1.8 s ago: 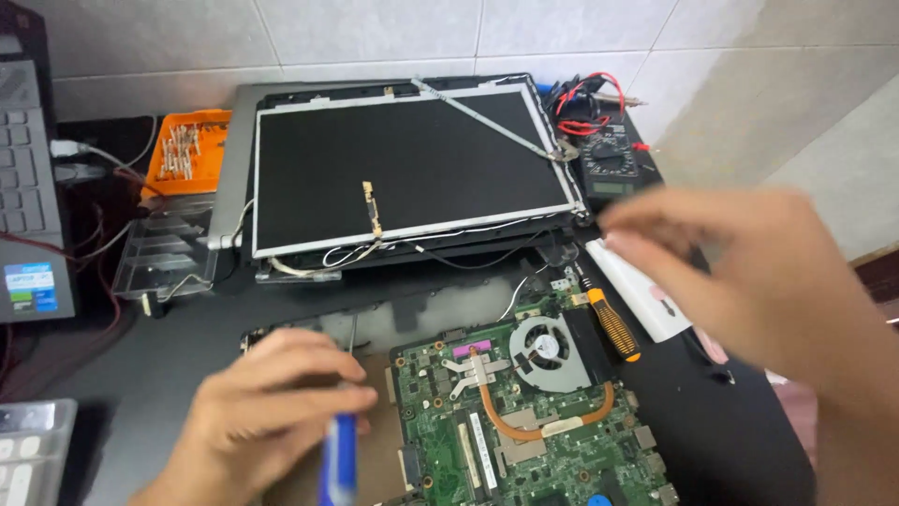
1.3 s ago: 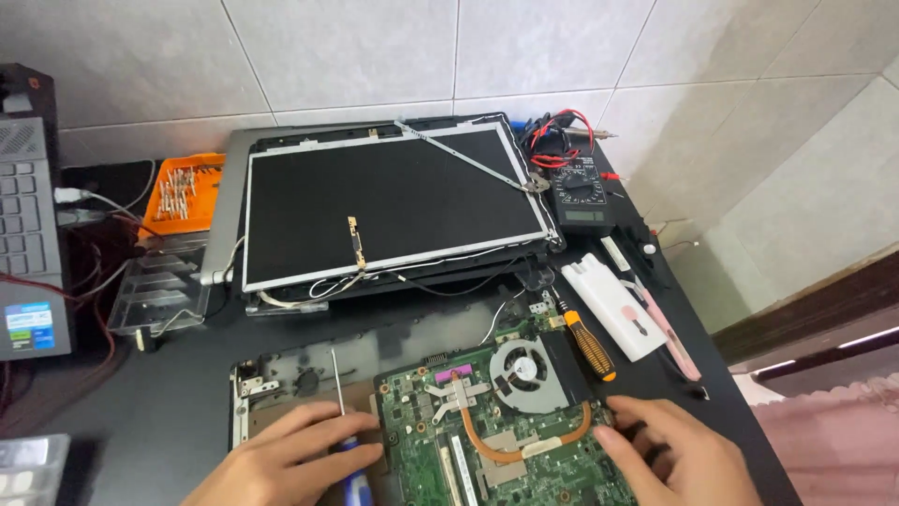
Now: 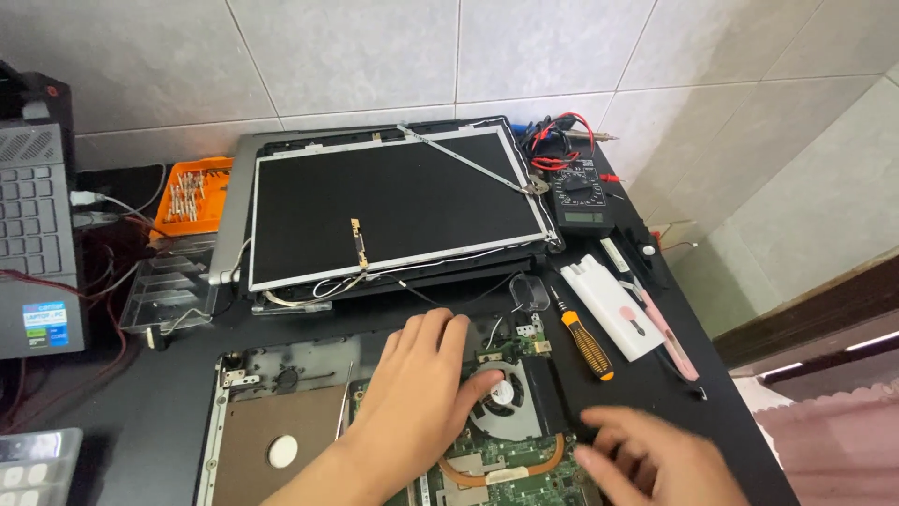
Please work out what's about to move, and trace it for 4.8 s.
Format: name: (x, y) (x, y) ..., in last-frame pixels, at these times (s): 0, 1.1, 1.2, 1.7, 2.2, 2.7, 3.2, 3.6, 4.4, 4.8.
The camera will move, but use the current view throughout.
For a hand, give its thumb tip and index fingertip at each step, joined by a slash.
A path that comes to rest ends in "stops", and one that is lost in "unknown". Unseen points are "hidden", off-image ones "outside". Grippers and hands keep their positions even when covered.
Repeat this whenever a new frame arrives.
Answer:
long metal hinge bracket: (475, 163) (475, 163) (475, 163) (475, 163) (475, 163) (475, 163) (475, 163) (475, 163) (475, 163) (476, 140)
thin white antenna wire: (496, 329) (461, 255) (462, 254) (501, 264) (501, 261) (474, 275) (472, 280) (472, 256) (491, 266) (491, 266)
left hand: (497, 373)/(466, 330) (415, 278)/(419, 278) (410, 273)/(412, 264) (406, 270)/(400, 241) (396, 261)/(408, 236) (399, 248)/(412, 218) (395, 248)/(410, 220) (394, 251)/(409, 221) (394, 259)/(409, 235) (397, 265)/(410, 239)
right hand: (580, 460)/(574, 421) (500, 256)/(488, 255) (504, 241)/(492, 238) (514, 261)/(496, 256) (515, 261)/(494, 253) (486, 261)/(467, 255) (485, 274)/(469, 268) (482, 259)/(486, 238) (514, 227)/(512, 220) (520, 173)/(526, 165)

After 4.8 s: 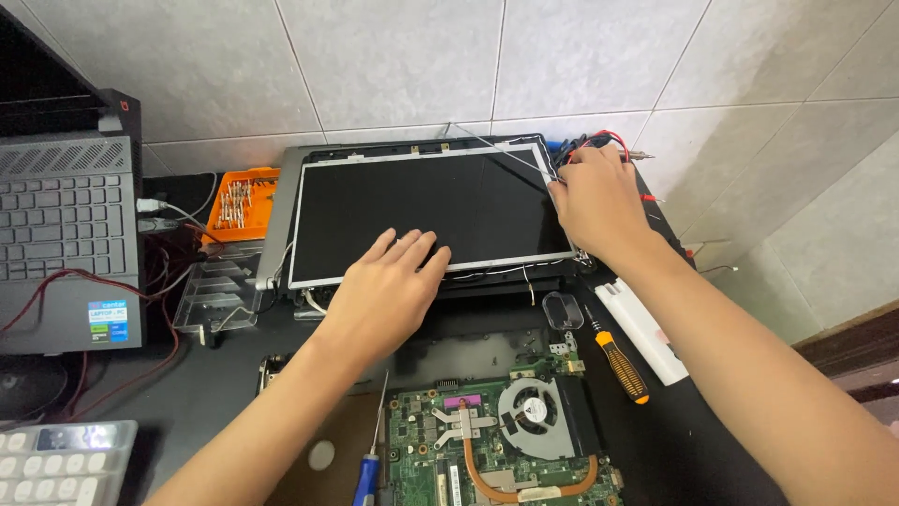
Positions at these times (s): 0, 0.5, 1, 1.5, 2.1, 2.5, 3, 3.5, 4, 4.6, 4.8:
open laptop base with motherboard: (427, 440) (427, 440) (427, 440) (425, 437) (426, 440) (414, 447) (408, 454) stops
long metal hinge bracket: (514, 157) (544, 126) (626, 212) (687, 252) (714, 263) (706, 269) (676, 279) (602, 271) (513, 276) (504, 247) (494, 241)
small clear plastic lid: (563, 311) (563, 311) (563, 311) (563, 311) (563, 311) (563, 311) (563, 311) (563, 311) (563, 311) (549, 326) (567, 314)
left hand: (435, 278)/(448, 253) (464, 306)/(478, 285) (508, 367)/(513, 354) (482, 342)/(479, 340) (455, 340)/(474, 347) (425, 353)/(461, 353) (463, 340)/(460, 356) (491, 372)/(481, 335) (491, 347)/(484, 351) (476, 335)/(470, 337) (469, 328)/(462, 328)
right hand: (555, 190)/(562, 182) (599, 154)/(595, 160) (636, 284)/(618, 292) (653, 292)/(611, 293) (662, 308)/(619, 277) (663, 305)/(623, 274) (584, 336)/(583, 316) (539, 342)/(528, 298) (570, 306)/(567, 274) (539, 328)/(567, 331) (557, 319)/(580, 318)

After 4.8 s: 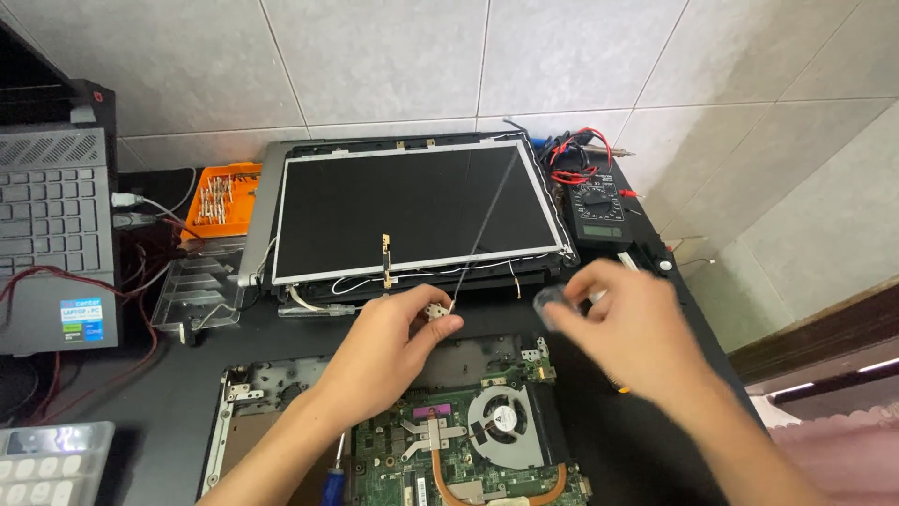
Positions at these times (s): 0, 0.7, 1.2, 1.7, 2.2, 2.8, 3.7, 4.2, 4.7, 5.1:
long metal hinge bracket: (486, 222) (486, 225) (575, 324) (632, 370) (634, 401) (631, 403) (619, 414) (606, 407) (603, 409) (595, 412)
small clear plastic lid: (553, 304) (527, 224) stops
left hand: (457, 319)/(450, 319) (457, 319)/(452, 321) (509, 373)/(508, 314) (444, 367)/(452, 364) (465, 339)/(466, 334) (460, 339)/(468, 334) (448, 333)/(449, 355) (443, 324)/(442, 349) (445, 322)/(445, 349) (439, 318)/(443, 344)
right hand: (544, 310)/(566, 308) (553, 226)/(550, 208) (581, 317)/(565, 316) (610, 335)/(593, 336) (600, 346)/(580, 365) (592, 339)/(579, 349) (576, 344)/(568, 371) (577, 339)/(572, 374) (573, 336)/(552, 345) (565, 338)/(559, 352)

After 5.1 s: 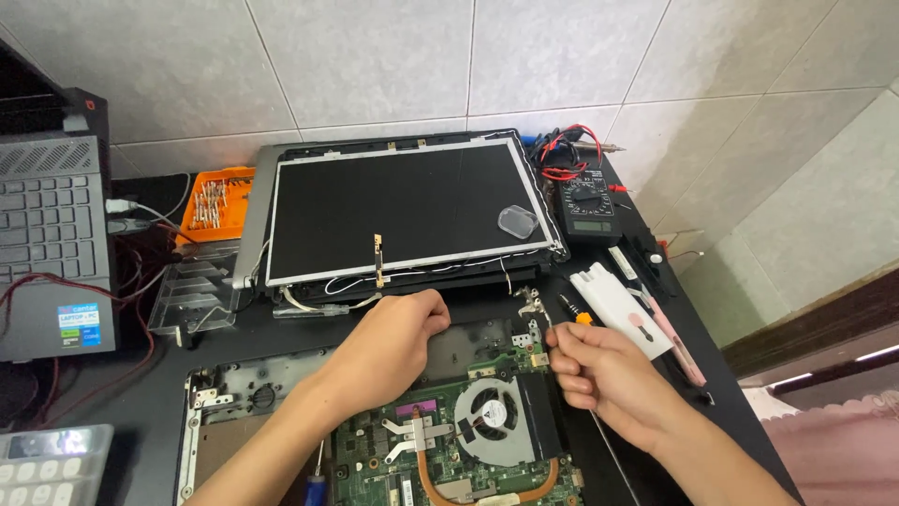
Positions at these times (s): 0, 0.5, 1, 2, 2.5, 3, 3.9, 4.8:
open laptop base with motherboard: (379, 446) (379, 444) (373, 440) stops
long metal hinge bracket: (589, 406) (590, 400) (588, 395) (581, 404) (567, 404) (560, 410) stops
left hand: (432, 317)/(437, 342) (430, 317)/(436, 342) (422, 313)/(429, 337) (423, 309)/(431, 332) (420, 304)/(424, 330) (417, 302)/(422, 329) (425, 307)/(430, 334) (418, 306)/(427, 330)
right hand: (558, 334)/(552, 348) (551, 329)/(551, 353) (543, 328)/(538, 343) (539, 335)/(535, 334) (532, 340)/(519, 351) (546, 388)/(516, 370) (562, 426)/(548, 391) (563, 420)/(548, 383)

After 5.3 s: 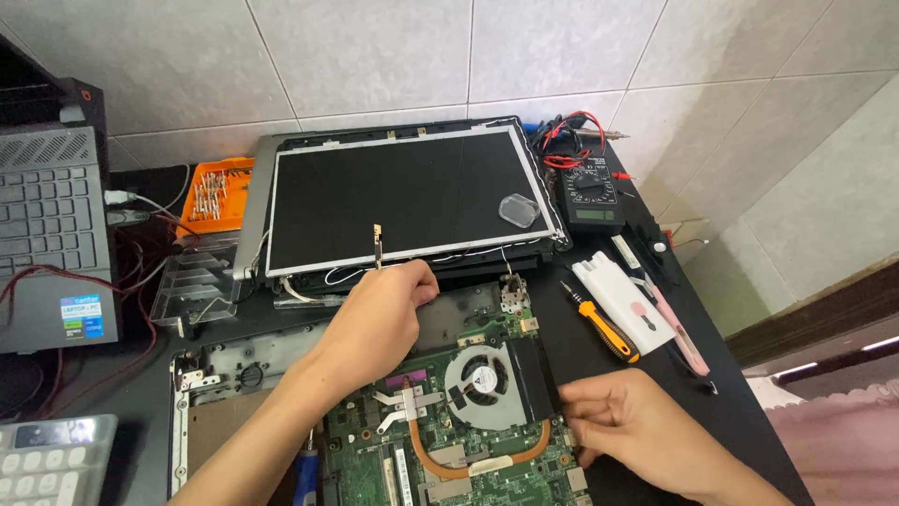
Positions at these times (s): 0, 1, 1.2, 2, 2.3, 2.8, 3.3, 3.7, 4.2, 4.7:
open laptop base with motherboard: (371, 417) (376, 420) (375, 421) (378, 417) (381, 399) (381, 390) stops
long metal hinge bracket: (562, 401) (553, 387) (553, 387) (553, 382) (557, 370) (556, 361) stops
left hand: (412, 291)/(423, 314) (423, 294)/(434, 319) (427, 293)/(436, 318) (446, 296)/(453, 315) (447, 280)/(456, 300) (445, 274)/(454, 295) (443, 271)/(455, 296) (445, 268)/(457, 293) (444, 269)/(455, 294) (452, 272)/(461, 298)
right hand: (563, 427)/(542, 401) (530, 314)/(504, 280) (532, 316)/(506, 276) (518, 295)/(506, 273) (530, 285)/(518, 265) (532, 284)/(521, 263) (527, 278)/(517, 255) (540, 274)/(520, 259) (542, 275)/(522, 256) (534, 285)/(514, 251)

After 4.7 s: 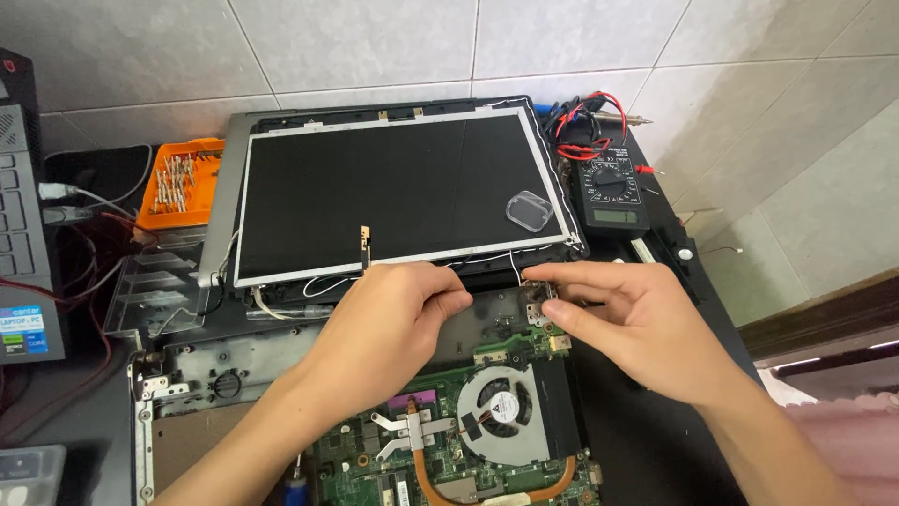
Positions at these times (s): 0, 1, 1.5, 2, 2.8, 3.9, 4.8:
long metal hinge bracket: (577, 401) (579, 401) (582, 404) (580, 400) (586, 403) (588, 377) (585, 394)
left hand: (453, 293)/(463, 322) (466, 294)/(460, 324) (468, 297)/(462, 330) (466, 296)/(457, 329) (473, 305)/(467, 333) (476, 306)/(470, 334) (470, 301)/(465, 332)
right hand: (550, 310)/(527, 266) (537, 316)/(522, 280) (560, 301)/(531, 282) (549, 302)/(525, 272) (554, 285)/(529, 278) (583, 250)/(558, 240) (549, 286)/(531, 277)

